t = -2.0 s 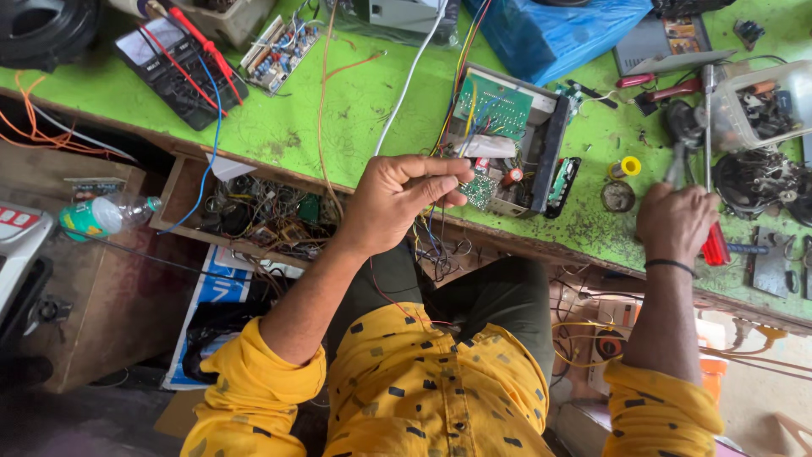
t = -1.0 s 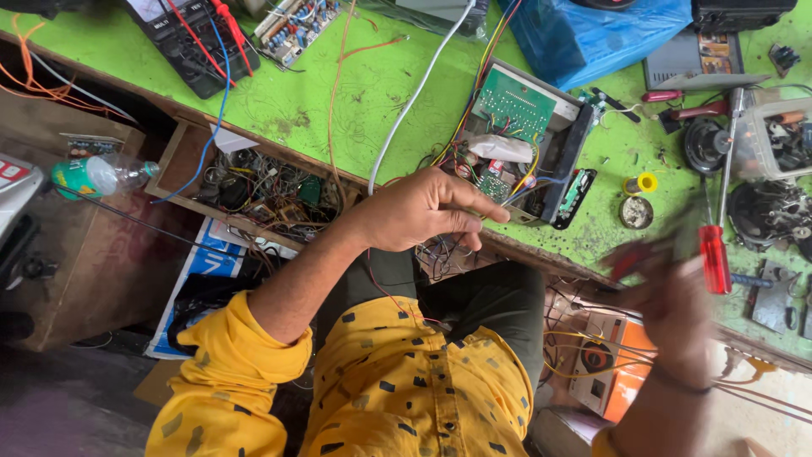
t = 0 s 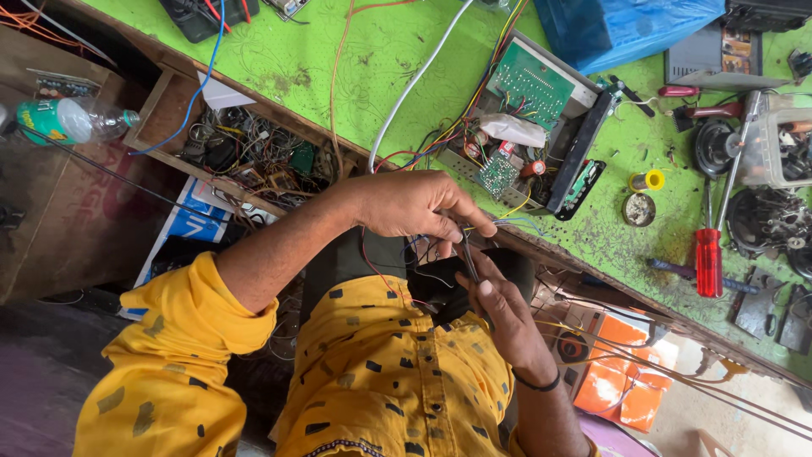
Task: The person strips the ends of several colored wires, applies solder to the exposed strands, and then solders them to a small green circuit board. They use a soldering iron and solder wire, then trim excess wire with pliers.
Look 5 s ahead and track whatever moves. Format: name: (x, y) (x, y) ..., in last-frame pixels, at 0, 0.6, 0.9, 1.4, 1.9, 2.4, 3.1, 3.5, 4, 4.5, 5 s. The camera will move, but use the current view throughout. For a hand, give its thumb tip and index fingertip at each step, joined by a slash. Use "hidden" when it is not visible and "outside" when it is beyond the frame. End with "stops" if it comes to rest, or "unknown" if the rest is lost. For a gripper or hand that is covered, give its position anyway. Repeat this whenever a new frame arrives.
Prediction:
wire stripper with red and dark handles: (472, 270) (456, 268) (450, 272) (506, 338) (523, 292) (488, 288) (484, 288) (479, 300) (495, 270) (491, 274) (490, 286)
bunch of short yellow and blue wires: (477, 228) (464, 230) (464, 228) (438, 221) (462, 278) (463, 254) (456, 254) (464, 264) (463, 271) (461, 273) (466, 262)
left hand: (458, 242)/(494, 233) (441, 242)/(476, 234) (434, 246)/(473, 233) (388, 251)/(420, 238) (477, 257)/(479, 255) (470, 258)/(466, 251) (474, 260)/(474, 250) (474, 267)/(466, 268) (464, 273)/(460, 269) (465, 273)/(461, 276) (470, 264)/(467, 263)
right hand: (484, 283)/(461, 251) (465, 279)/(441, 270) (456, 282)/(441, 279) (493, 366)/(491, 343) (503, 293)/(496, 286) (479, 292)/(488, 259) (477, 294)/(489, 292) (467, 314)/(465, 307) (472, 274)/(470, 277) (470, 274)/(467, 280) (477, 288)/(488, 261)

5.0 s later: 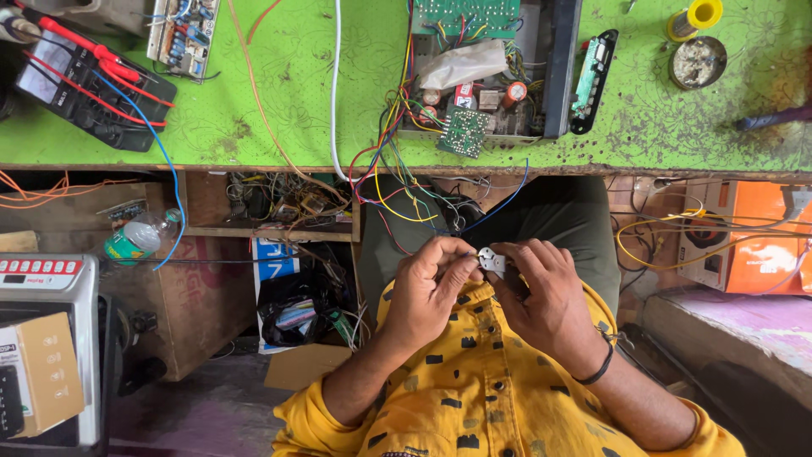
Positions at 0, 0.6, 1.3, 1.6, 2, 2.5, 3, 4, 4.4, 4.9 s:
wire stripper with red and dark handles: (506, 274) (504, 278) (506, 281) (504, 279) (509, 264) (505, 264) (501, 264) (500, 266) (501, 269) (676, 190)
bunch of short yellow and blue wires: (467, 259) (459, 262) (459, 266) (460, 264) (456, 254) (461, 247) (459, 247) (455, 249) (454, 248) (474, 253)
left hand: (472, 261)/(471, 259) (473, 264)/(471, 259) (474, 266)/(472, 262) (474, 268)/(471, 265) (461, 255)/(464, 253) (467, 251)/(476, 246) (469, 248)/(475, 250) (468, 250)/(474, 256) (469, 247)/(474, 258) (470, 248)/(487, 250)
right hand: (493, 280)/(495, 247) (494, 287)/(491, 257) (501, 293)/(501, 271) (502, 296)/(504, 284) (500, 278)/(496, 260) (496, 275)/(493, 248) (492, 278)/(491, 259) (496, 282)/(498, 267) (496, 283)/(501, 274) (684, 186)/(706, 180)

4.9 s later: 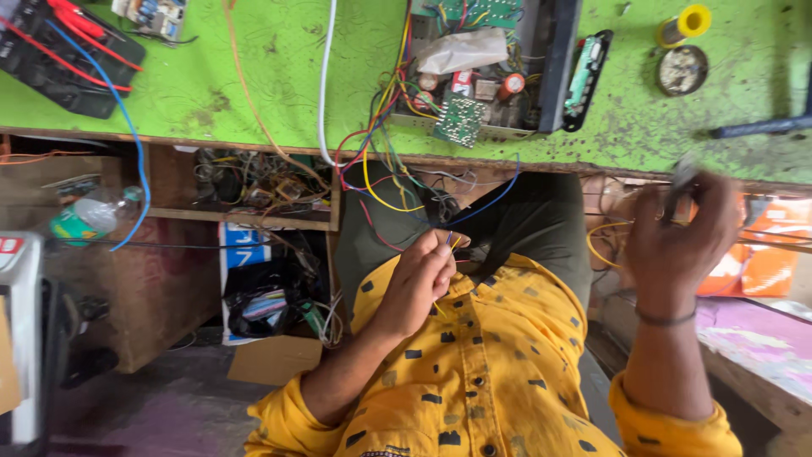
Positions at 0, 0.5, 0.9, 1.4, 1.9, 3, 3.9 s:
wire stripper with red and dark handles: (676, 201) (748, 117) (751, 110) stops
bunch of short yellow and blue wires: (449, 251) (467, 249) (457, 241) (457, 233) (463, 229) (452, 251) (450, 249)
small round flux tin: (683, 71) (683, 71) (683, 71) (683, 71) (757, 45) (490, 256) (483, 259)
left hand: (446, 246)/(463, 249) (466, 254)/(475, 251) (460, 242)/(460, 249) (464, 233)/(462, 243) (468, 232)/(471, 230) (471, 248)/(458, 252) (467, 245)/(453, 252)
right hand: (654, 195)/(675, 191) (697, 130)/(754, 104) (674, 100)/(729, 75) (672, 84)/(730, 56) (725, 72)/(782, 39) (485, 279)/(503, 219) (490, 278)/(495, 223)

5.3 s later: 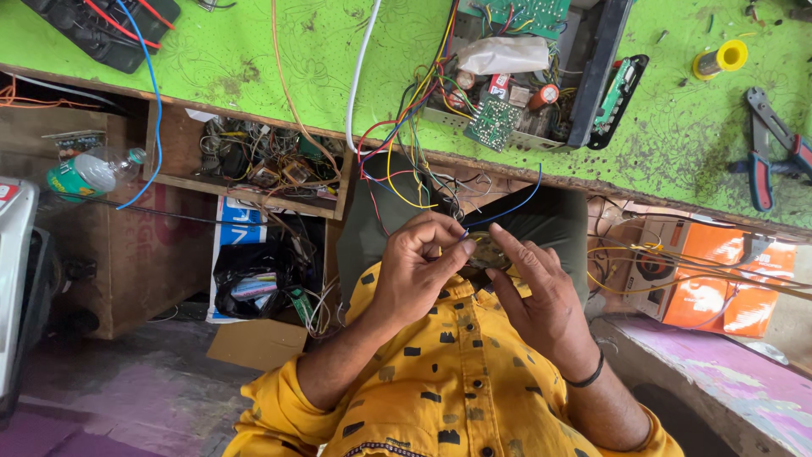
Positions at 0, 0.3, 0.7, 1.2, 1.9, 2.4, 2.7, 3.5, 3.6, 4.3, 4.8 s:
bunch of short yellow and blue wires: (454, 242) (457, 247) (460, 252) (460, 252) (459, 252) (460, 228) (488, 212) (543, 170) (538, 159) (489, 118) (499, 180)
small round flux tin: (488, 253) (496, 242) (486, 244) (486, 244) (496, 240) (713, 117) (711, 106) stops
narrow green circuit board with black faceplate: (617, 102) (617, 102) (617, 102) (617, 102) (617, 102) (617, 102) (617, 102) (617, 102) (617, 102) (552, 152) (558, 148)
left hand: (469, 244)/(456, 258) (474, 251)/(465, 260) (483, 255)/(476, 260) (483, 255)/(477, 261) (480, 255)/(471, 264) (463, 232)/(461, 231) (493, 216)/(486, 222) (559, 166)/(549, 157) (553, 159)/(544, 151) (504, 117)/(496, 110) (516, 175)/(507, 168)
right hand: (494, 278)/(497, 227) (501, 268)/(508, 217) (500, 268)/(499, 223) (504, 265)/(495, 223) (505, 265)/(512, 213) (689, 138)/(753, 111) (583, 149)/(624, 109) (587, 180)/(626, 133) (586, 172)/(633, 102) (542, 192)/(563, 126) (562, 172)/(594, 116)

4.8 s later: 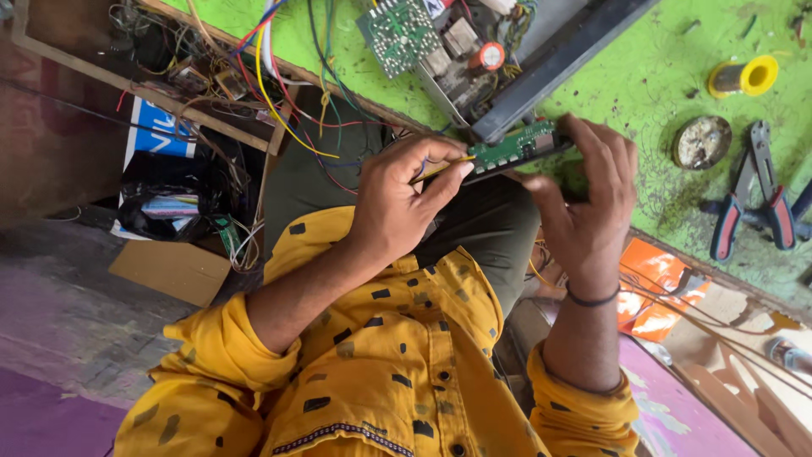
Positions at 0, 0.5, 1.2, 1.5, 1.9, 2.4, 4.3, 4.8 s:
bunch of short yellow and blue wires: (441, 166) (451, 174) (396, 165) (420, 166) (417, 165) (423, 164) (437, 164) (430, 166)
blue-handled soldering iron: hidden hidden outside outside (782, 336) outside hidden (781, 297)
left hand: (463, 165)/(455, 154) (472, 171)/(454, 161) (419, 161)/(403, 159) (441, 157)/(423, 157) (442, 157)/(421, 158) (446, 156)/(427, 156) (462, 163)/(445, 152) (453, 161)/(432, 160)
right hand: (516, 175)/(570, 116) (620, 249)/(661, 228) outside outside (796, 402)/(794, 375) outside unknown

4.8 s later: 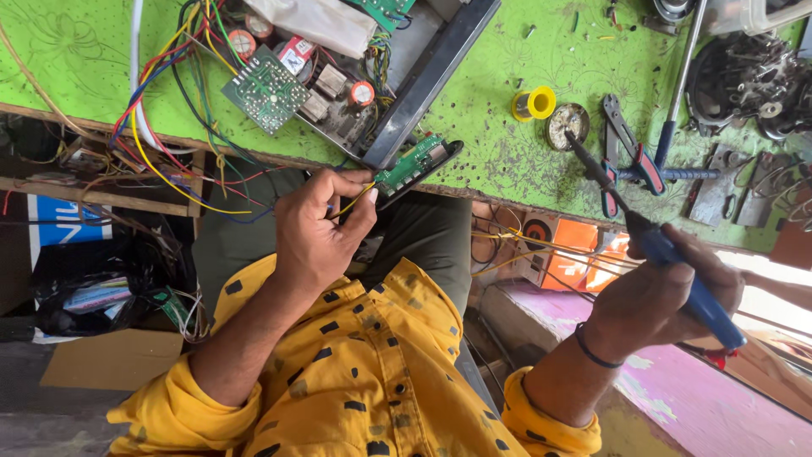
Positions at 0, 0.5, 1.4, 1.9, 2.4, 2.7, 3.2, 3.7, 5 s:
blue-handled soldering iron: (653, 241) (655, 231) (663, 230) (562, 221) (546, 210) (542, 210) (542, 211) (540, 209) (538, 197)
right hand: (687, 270)/(699, 258) (687, 254)/(700, 243) (710, 262)/(703, 246) (616, 234)/(606, 225) (597, 217)/(585, 209) (593, 219)/(584, 209) (592, 221)/(580, 211) (590, 218)/(579, 211) (586, 201)/(573, 197)

